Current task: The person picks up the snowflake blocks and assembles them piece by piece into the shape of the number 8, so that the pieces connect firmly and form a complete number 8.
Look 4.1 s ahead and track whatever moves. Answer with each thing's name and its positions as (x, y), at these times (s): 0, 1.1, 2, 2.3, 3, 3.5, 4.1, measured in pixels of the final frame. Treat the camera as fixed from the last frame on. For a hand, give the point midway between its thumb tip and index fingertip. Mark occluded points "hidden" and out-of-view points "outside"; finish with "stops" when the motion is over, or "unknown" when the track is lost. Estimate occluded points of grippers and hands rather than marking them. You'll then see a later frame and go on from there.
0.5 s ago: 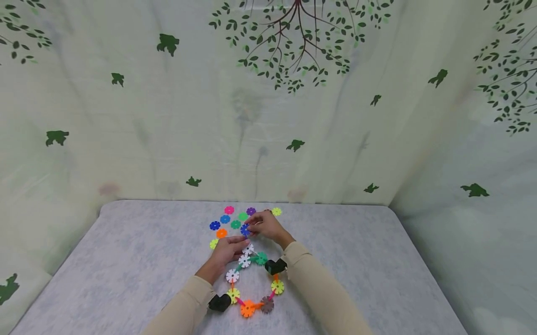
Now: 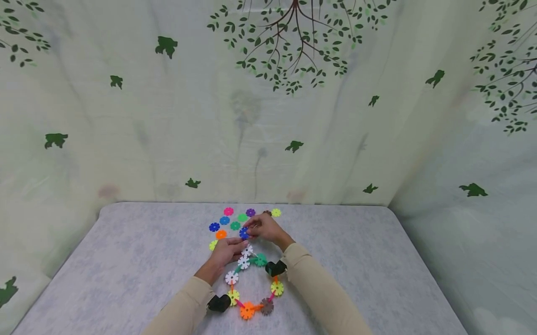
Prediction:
dark blue snowflake block: (244, 234) (243, 238) (242, 238) (242, 239) (242, 240) (241, 242) (241, 245)
yellow snowflake block: (276, 212) (276, 212) (273, 216) (269, 217) (247, 232) (244, 234) (242, 237)
right hand: (238, 229) (238, 233) (267, 216) (262, 218) (240, 231) (238, 232) (236, 235)

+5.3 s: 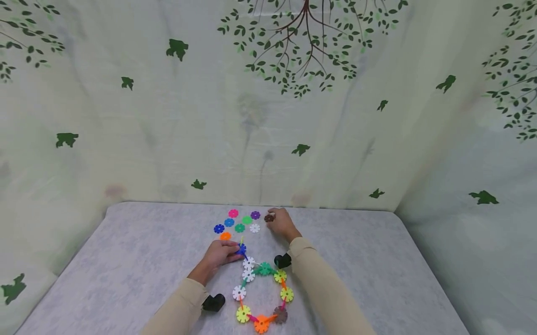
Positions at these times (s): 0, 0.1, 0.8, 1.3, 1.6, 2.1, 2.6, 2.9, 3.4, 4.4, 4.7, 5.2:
multicolored snowflake block ring assembly: (248, 274) (248, 275) (251, 283) (251, 283) (251, 283) (251, 284) (251, 285) (250, 287) (250, 286) (251, 291) stops
dark blue snowflake block: (242, 249) (241, 250) (237, 259) (237, 259) (237, 258) (238, 260) (237, 260) (236, 260) (237, 261) (235, 267) stops
yellow snowflake block: (243, 240) (241, 241) (236, 250) (238, 247) (238, 247) (238, 248) (239, 248) (238, 248) (238, 249) (235, 257) stops
brown snowflake block: (269, 218) (269, 217) (258, 229) (246, 236) (241, 238) (239, 239) (237, 242) (237, 242) (236, 243) (236, 248) stops
right hand: (259, 219) (260, 219) (250, 229) (239, 234) (236, 235) (234, 235) (232, 238) (231, 240) (230, 241) (241, 221) (241, 223) (241, 227)

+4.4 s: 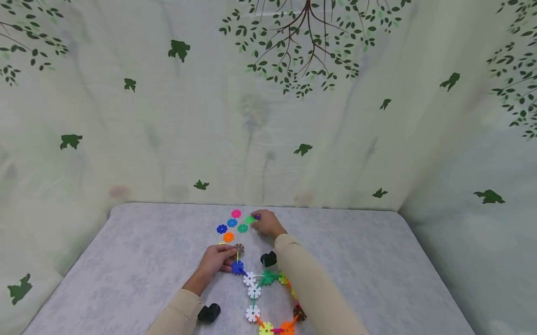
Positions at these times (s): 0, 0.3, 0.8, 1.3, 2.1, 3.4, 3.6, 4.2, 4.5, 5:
light green snowflake block: (249, 220) (250, 222) (248, 227) (247, 242) (243, 246) stops
right hand: (244, 221) (244, 223) (243, 227) (243, 241) (238, 244) stops

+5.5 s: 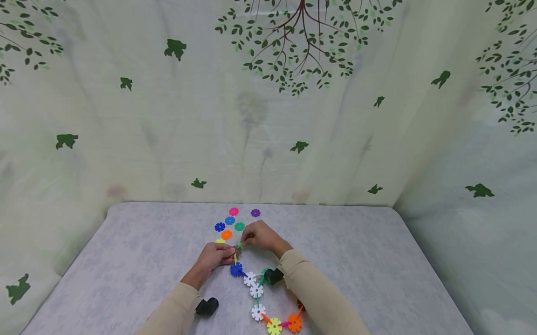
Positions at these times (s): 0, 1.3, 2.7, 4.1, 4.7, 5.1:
teal green snowflake block: (240, 226) (240, 226) (240, 226) (238, 231) (237, 241) (234, 243)
right hand: (235, 243) (235, 243) (234, 242) (230, 229) (230, 235) (228, 239)

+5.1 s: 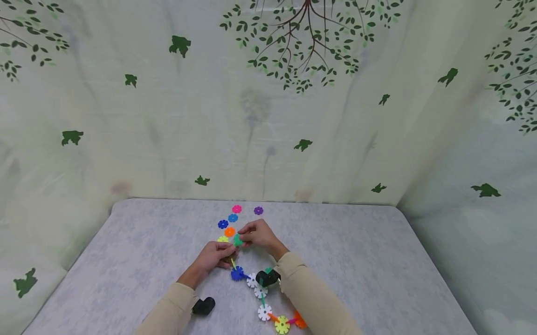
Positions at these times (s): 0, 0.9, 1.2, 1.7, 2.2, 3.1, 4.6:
dark blue snowflake block: (237, 274) (238, 273) (237, 277) (237, 280) (237, 280) (235, 280) (236, 285)
yellow snowflake block: (233, 263) (234, 263) (233, 268) (232, 269) (233, 269) (230, 270) (231, 275)
brown snowflake block: (234, 256) (234, 256) (232, 260) (231, 262) (232, 262) (230, 262) (231, 267)
light green snowflake block: (236, 248) (235, 249) (233, 252) (232, 255) (232, 253) (232, 254) (232, 259)
teal green snowflake block: (237, 240) (238, 241) (236, 244) (235, 247) (236, 247) (236, 247) (237, 252)
white snowflake block: hidden hidden hidden (257, 224) (252, 236) (244, 242) (242, 246)
right hand: (231, 236) (231, 237) (234, 236) (250, 224) (245, 235) (239, 242) (237, 245)

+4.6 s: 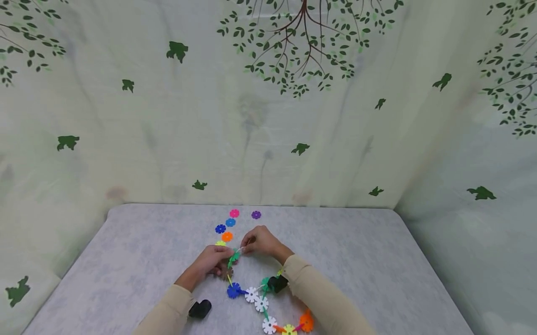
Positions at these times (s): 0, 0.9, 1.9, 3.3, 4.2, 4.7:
brown snowflake block: (229, 272) (227, 274) (227, 276) (228, 277) (228, 279) (225, 284)
light green snowflake block: (230, 264) (228, 266) (227, 268) (228, 268) (228, 270) (225, 275)
teal green snowflake block: (235, 257) (231, 260) (232, 260) (231, 263) (229, 264) (224, 266)
white snowflake block: (240, 250) (236, 253) (237, 252) (236, 254) (234, 255) (229, 257)
purple snowflake block: (256, 215) (256, 215) (249, 231) (243, 248) (241, 249) (235, 251)
right hand: (234, 249) (253, 220) (241, 228) (236, 245) (234, 245) (230, 247)

